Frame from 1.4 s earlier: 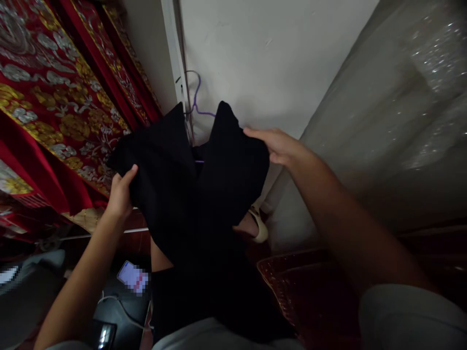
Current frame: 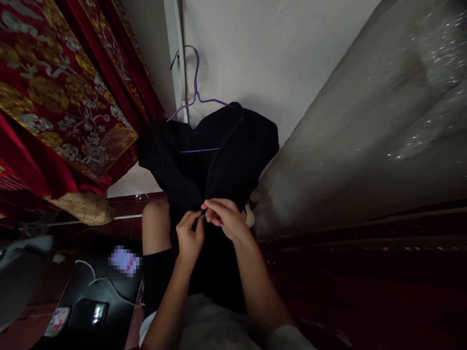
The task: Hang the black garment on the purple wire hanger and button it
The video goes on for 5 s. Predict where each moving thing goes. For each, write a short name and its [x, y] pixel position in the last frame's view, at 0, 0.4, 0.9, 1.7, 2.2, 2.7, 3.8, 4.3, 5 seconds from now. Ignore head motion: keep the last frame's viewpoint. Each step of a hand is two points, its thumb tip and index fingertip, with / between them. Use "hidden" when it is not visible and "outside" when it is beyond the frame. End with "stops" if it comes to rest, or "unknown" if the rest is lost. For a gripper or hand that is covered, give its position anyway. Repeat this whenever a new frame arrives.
black garment: [208, 175] [193, 174] [199, 178] [196, 184] [190, 209] [198, 195] [213, 171] [209, 170] [178, 203]
purple wire hanger: [198, 109] [198, 109] [198, 109] [198, 109] [198, 109] [198, 109] [198, 109] [198, 109] [139, 148]
left hand: [202, 217]/[207, 215] [213, 204]/[214, 211] [194, 111]/[194, 126] [138, 168]/[143, 168] [194, 171]/[199, 166] [162, 204]/[168, 202] [147, 118]/[147, 117] [154, 125]/[154, 126] [156, 167]/[166, 170]
right hand: [205, 195]/[202, 204] [201, 112]/[202, 127] [201, 142]/[205, 154] [209, 189]/[210, 200] [188, 193]/[185, 190] [202, 143]/[200, 147] unknown

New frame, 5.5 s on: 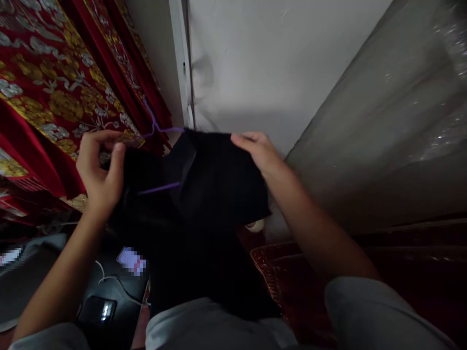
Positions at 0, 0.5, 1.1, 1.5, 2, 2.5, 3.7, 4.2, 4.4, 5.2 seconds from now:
black garment: [197, 194] [209, 179] [201, 171] [205, 172] [202, 170] [207, 179] [212, 179] [211, 221] [217, 208] [205, 196]
purple wire hanger: [156, 138] [190, 117] stops
left hand: [125, 151]/[125, 143] [188, 207]/[190, 196] [204, 221]/[183, 200] [203, 222]/[201, 216] [213, 226]/[213, 230] [203, 147]/[201, 139] [166, 181]/[170, 186] [204, 176]/[211, 176] [200, 204]/[196, 208] [157, 173]/[164, 169]
right hand: [226, 135]/[227, 144] [277, 126]/[274, 127] [207, 219]/[208, 215] [205, 219]/[204, 221] [213, 160]/[211, 167] [211, 129]/[215, 135] [215, 200]/[217, 203] [201, 195]/[198, 193] [227, 153]/[220, 157] [229, 148]/[244, 155]

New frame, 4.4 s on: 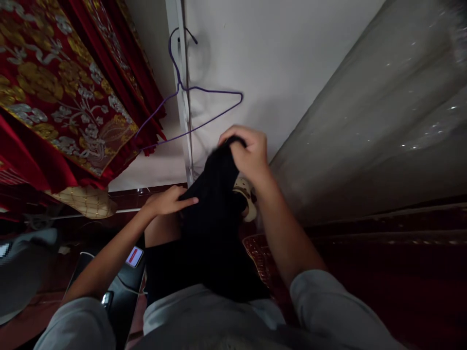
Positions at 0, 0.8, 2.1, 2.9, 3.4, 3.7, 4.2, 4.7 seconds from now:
black garment: [213, 199] [201, 187] [217, 155] [183, 197] [202, 153] [187, 170] [181, 171] [201, 165]
purple wire hanger: [184, 105] [184, 105] [184, 105] [158, 144] [226, 70] [196, 95] stops
left hand: [195, 196]/[192, 200] [151, 164]/[158, 159] [156, 113]/[147, 120] [189, 142]/[172, 154] [134, 155]/[156, 159] [156, 184]/[153, 179] [151, 206]/[141, 204] [207, 217]/[207, 208]
right hand: [224, 141]/[217, 146] [226, 137]/[241, 144] [306, 72]/[256, 90] [193, 169]/[188, 134] [232, 120]/[242, 102] [216, 147]/[225, 99] [201, 209]/[202, 212] [205, 211]/[211, 216]

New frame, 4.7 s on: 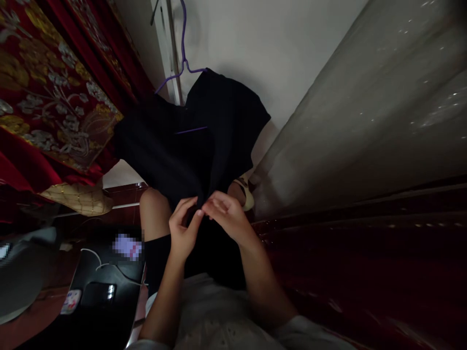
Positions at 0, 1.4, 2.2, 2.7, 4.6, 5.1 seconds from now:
black garment: [193, 156] [191, 162] [176, 165] [188, 196] [202, 159] [209, 151]
left hand: [202, 210]/[202, 200] [189, 98]/[181, 109] [96, 125]/[104, 143] [168, 146]/[173, 153] [145, 109]/[155, 104] [147, 98]/[146, 92]
right hand: [198, 204]/[206, 209] [192, 108]/[192, 114] [185, 166]/[191, 172] [165, 177]/[162, 160] [253, 112]/[255, 74] unknown

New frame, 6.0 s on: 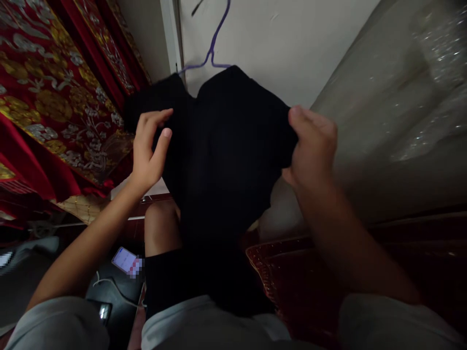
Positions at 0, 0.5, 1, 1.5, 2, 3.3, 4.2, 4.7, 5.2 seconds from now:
black garment: [215, 156] [178, 227] [185, 175] [185, 169] [191, 181] [208, 176] [196, 175] [213, 180] [212, 196]
purple wire hanger: [211, 66] [135, 197] [163, 108] [160, 99] [180, 117] stops
left hand: [167, 125]/[173, 111] [156, 204]/[156, 220] [137, 189]/[140, 179] [182, 182]/[183, 167] [186, 197]/[188, 194] [192, 130]/[185, 129] [197, 191]/[199, 190] [193, 139]/[177, 130] unknown
right hand: [289, 109]/[279, 129] [205, 179]/[199, 163] [253, 107]/[239, 117] [250, 107]/[241, 118] [267, 133]/[258, 131] [205, 222]/[209, 225] [229, 95]/[222, 112] [277, 169]/[270, 166] [236, 195]/[228, 190]

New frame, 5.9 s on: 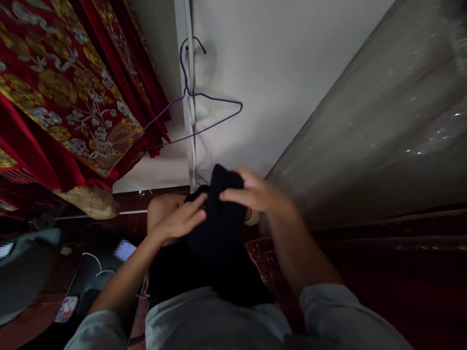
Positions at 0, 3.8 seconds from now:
black garment: [217, 219] [189, 172]
left hand: [205, 213]/[211, 199] [161, 184]/[155, 181]

